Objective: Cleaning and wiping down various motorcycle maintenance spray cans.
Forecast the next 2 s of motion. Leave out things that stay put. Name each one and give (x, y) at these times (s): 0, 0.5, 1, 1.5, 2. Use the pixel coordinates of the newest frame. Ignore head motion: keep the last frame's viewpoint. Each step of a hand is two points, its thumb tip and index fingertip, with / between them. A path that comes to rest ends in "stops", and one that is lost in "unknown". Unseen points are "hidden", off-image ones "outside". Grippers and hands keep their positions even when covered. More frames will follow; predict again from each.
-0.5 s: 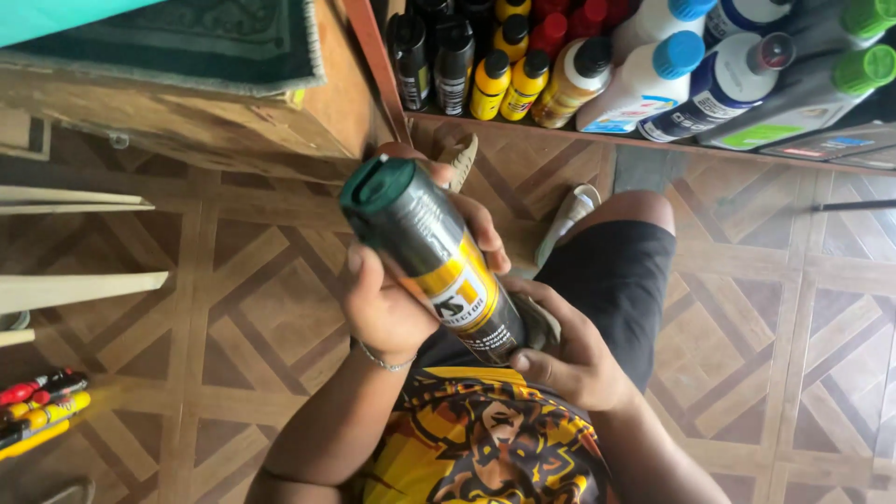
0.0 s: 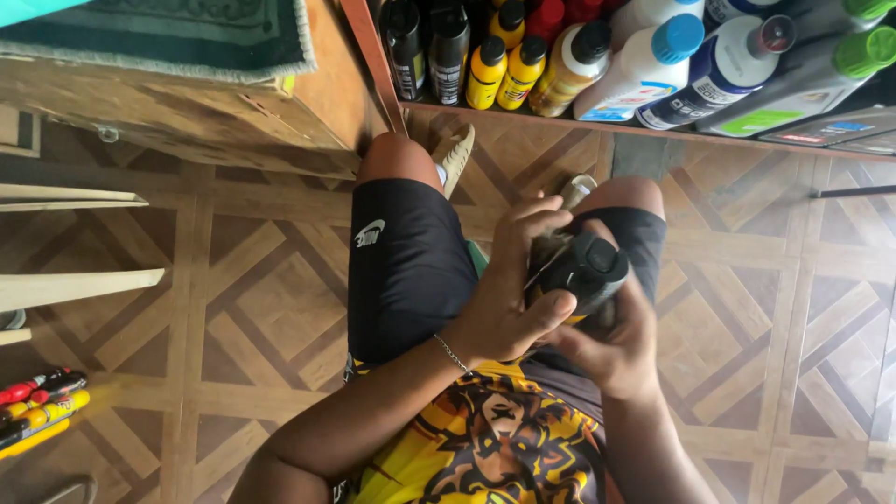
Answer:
black and yellow spray can: (578, 280) (537, 230) outside outside outside
dark olive cleaning rag: (595, 321) (599, 272) (634, 247) (626, 243) (621, 243)
left hand: (573, 306)/(568, 220) (559, 271)/(538, 199) (540, 14)/outside (492, 16)/outside (489, 40)/(499, 13)
right hand: (541, 338)/(582, 251) (569, 262)/(589, 233) (622, 247)/(633, 224) (616, 240)/(625, 220) (613, 239)/(619, 219)

